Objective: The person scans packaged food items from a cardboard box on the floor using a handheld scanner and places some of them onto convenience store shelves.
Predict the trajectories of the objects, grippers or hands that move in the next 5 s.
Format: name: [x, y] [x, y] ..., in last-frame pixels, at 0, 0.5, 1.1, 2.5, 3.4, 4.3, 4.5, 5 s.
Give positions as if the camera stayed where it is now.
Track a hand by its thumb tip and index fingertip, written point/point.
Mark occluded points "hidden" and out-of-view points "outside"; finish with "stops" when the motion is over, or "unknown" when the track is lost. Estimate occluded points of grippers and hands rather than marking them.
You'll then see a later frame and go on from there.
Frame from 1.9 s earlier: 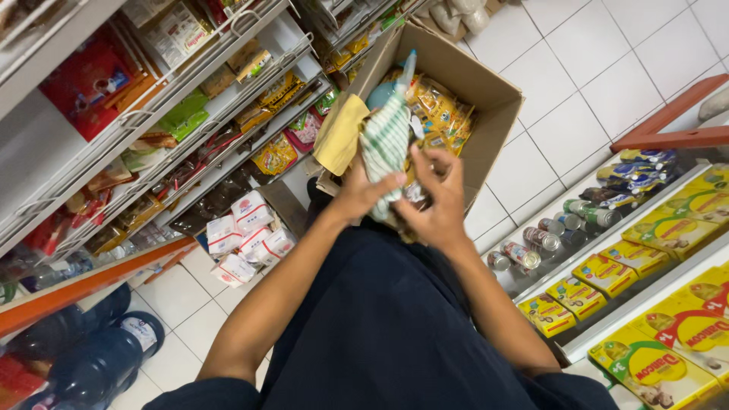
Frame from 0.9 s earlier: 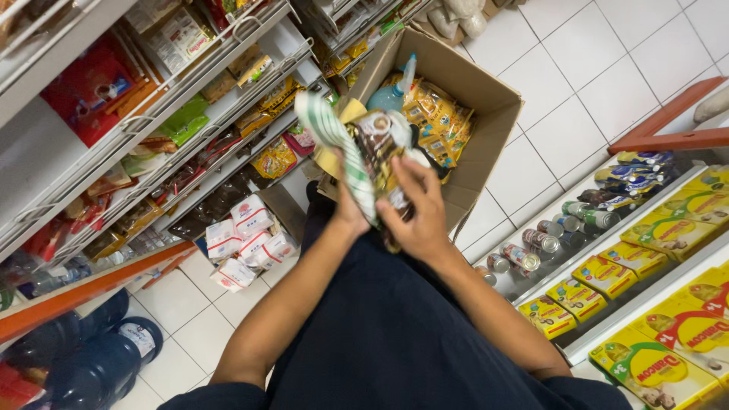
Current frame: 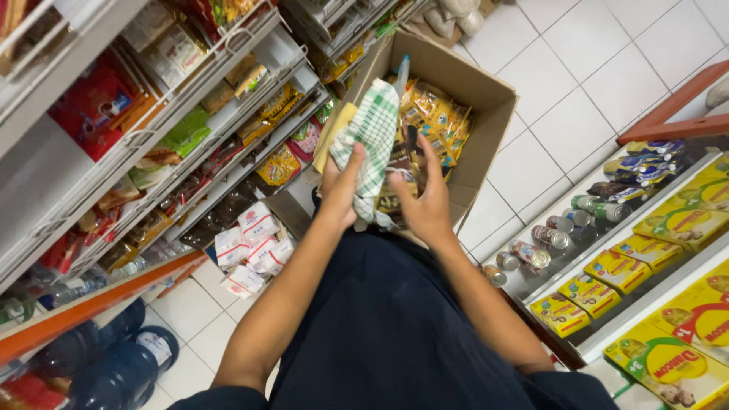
green and white checked cloth: [369, 142] [350, 124] [400, 121] [371, 155] [319, 152] [281, 179] stops
gold and brown ABC coffee sachet bundle: [399, 177] [395, 167] [397, 200] [399, 153] [373, 195] [323, 160] [263, 165] outside
left hand: [356, 144]/[358, 132] [359, 141]/[390, 140] [381, 127]/[368, 103] [372, 138]/[367, 101] [305, 157]/[291, 137] [323, 183]/[304, 158] [271, 184]/[240, 150] outside
right hand: [399, 176]/[413, 143] [406, 170]/[417, 148] [403, 173]/[428, 131] [393, 174]/[417, 130] [378, 212]/[380, 169] [324, 202]/[328, 152] [285, 215]/[279, 157] outside

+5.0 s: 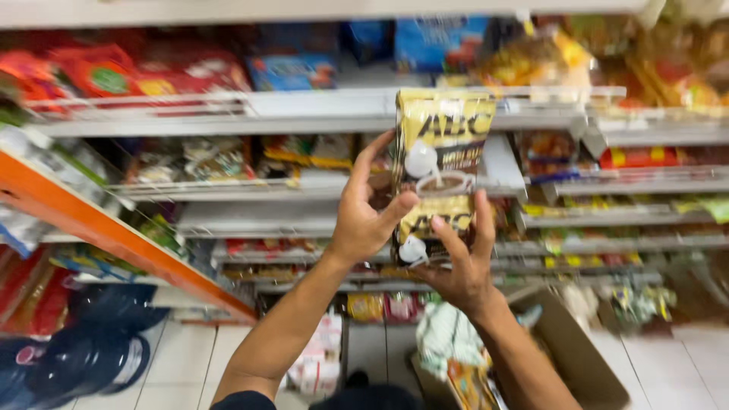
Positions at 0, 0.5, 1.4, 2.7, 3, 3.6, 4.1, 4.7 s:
gold and brown ABC coffee sachet bundle: [439, 177] outside outside outside outside outside hidden hidden
left hand: [416, 198]/[392, 134] outside outside outside outside outside [364, 110]/[364, 101] [537, 377]/[542, 375]
right hand: [409, 255]/[442, 220] [294, 17]/outside outside outside outside outside [397, 94]/[396, 79] [551, 390]/[546, 379]

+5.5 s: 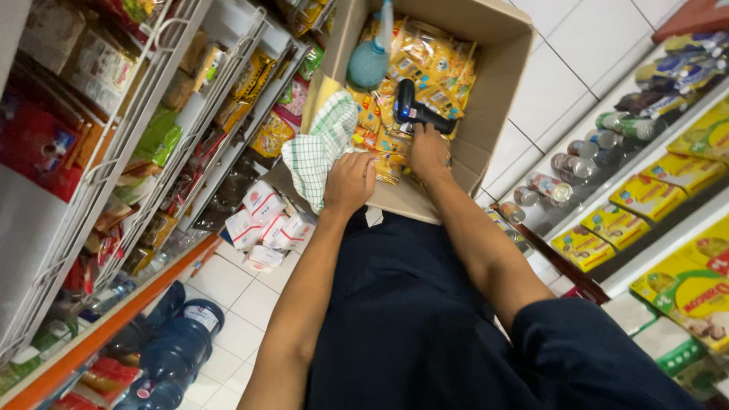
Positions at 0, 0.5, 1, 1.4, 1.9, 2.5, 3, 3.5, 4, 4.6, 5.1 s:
green and white checked cloth: [317, 148] [317, 148] [317, 148] [317, 148] [335, 152] [357, 156] [364, 137] [374, 117] [420, 127] [396, 146] [365, 131]
yellow TOP coffee sachet bundle: [390, 162] [385, 162] [399, 149] [373, 138] [302, 186] [241, 238] [290, 170] [299, 235] [307, 253] [298, 237] [301, 223]
left hand: [372, 163]/[373, 157] [369, 156]/[370, 149] [378, 153]/[371, 144] [390, 153]/[367, 123] [315, 191]/[325, 160] [237, 213]/[278, 184] [299, 163]/[322, 140] [299, 172]/[324, 151] [317, 188]/[324, 156] [308, 178]/[340, 179] [317, 154]/[348, 138]
right hand: [410, 144]/[415, 133] [395, 176]/[399, 171] [423, 169]/[431, 170] [390, 187]/[406, 166] [362, 194]/[364, 144] [353, 152]/[351, 148] [333, 228]/[325, 203] [347, 182]/[384, 141] [377, 171]/[382, 149] [376, 194]/[381, 168] [340, 218]/[354, 181]

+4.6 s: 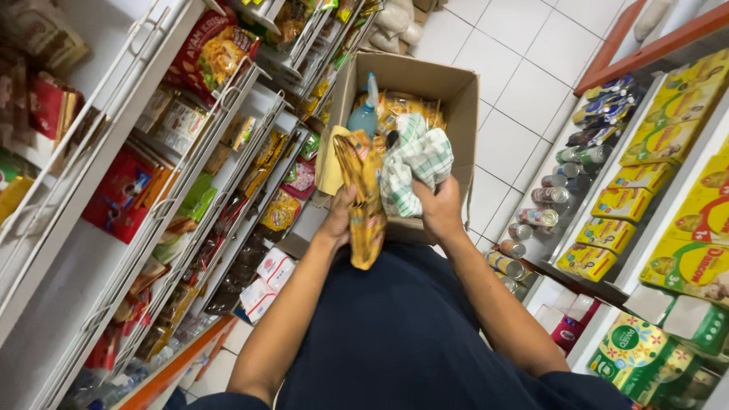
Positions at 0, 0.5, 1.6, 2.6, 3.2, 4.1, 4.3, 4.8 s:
green and white checked cloth: [415, 163] [389, 150] [424, 173] [418, 168] [413, 174] [394, 127] [390, 138] [424, 162]
yellow TOP coffee sachet bundle: [363, 194] [363, 178] [381, 149] [391, 217] [365, 161] [377, 184] [375, 163] [392, 161]
left hand: [351, 181]/[376, 184] [357, 157]/[379, 147] [357, 147]/[367, 132] [370, 163]/[388, 155] [337, 139]/[373, 137] [361, 145]/[394, 149] [357, 136]/[387, 134] [388, 150]/[404, 139]
right hand: [412, 181]/[412, 158] [387, 199]/[396, 162] [426, 185]/[423, 173] [409, 210]/[403, 166] [424, 184]/[416, 161] [392, 161]/[395, 132] [389, 170]/[396, 138] [422, 136]/[435, 108]

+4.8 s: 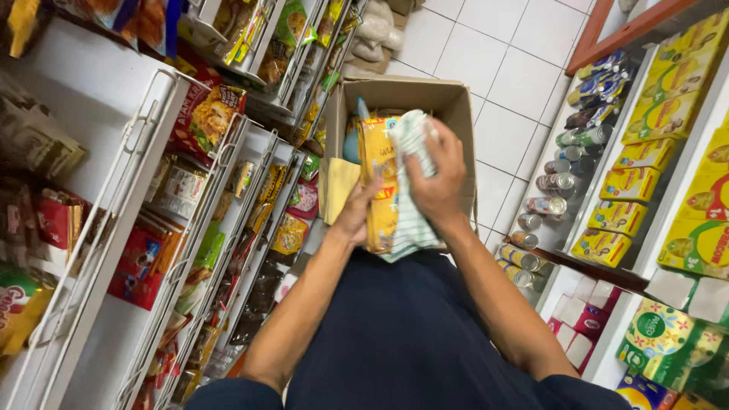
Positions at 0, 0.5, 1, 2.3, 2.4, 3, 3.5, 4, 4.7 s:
green and white checked cloth: [411, 182] [407, 193] [402, 185] [396, 174] [406, 166] [423, 163] [418, 174] [413, 178] [395, 205]
yellow TOP coffee sachet bundle: [380, 182] [364, 165] [374, 166] [369, 178] [381, 182] [390, 175] [390, 184] [383, 193] [338, 191]
left hand: [374, 173]/[390, 158] [351, 161]/[356, 144] [358, 145]/[370, 139] [341, 148]/[375, 139] [360, 148]/[387, 145] [386, 161]/[380, 150] [397, 178]/[381, 155] [380, 193]/[370, 163] [313, 170]/[341, 155]
right hand: [405, 158]/[415, 130] [409, 185]/[422, 164] [396, 187]/[410, 155] [399, 174]/[404, 147] [405, 160]/[410, 135] [404, 181]/[409, 137] [406, 189]/[407, 147] [402, 199]/[402, 156] [385, 196]/[377, 186]

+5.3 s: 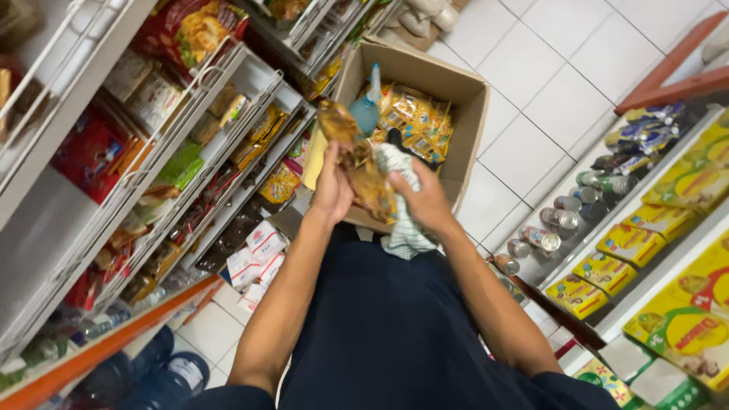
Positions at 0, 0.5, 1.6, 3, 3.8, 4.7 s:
green and white checked cloth: [401, 203] [369, 171] [302, 151] outside hidden hidden
yellow TOP coffee sachet bundle: [359, 163] [347, 167] [286, 203] outside hidden hidden
left hand: [330, 148]/[349, 137] [343, 176]/[343, 162] [275, 209]/[276, 196] outside unknown
right hand: [391, 176]/[390, 163] [364, 197]/[362, 162] [315, 169]/[313, 151] outside unknown

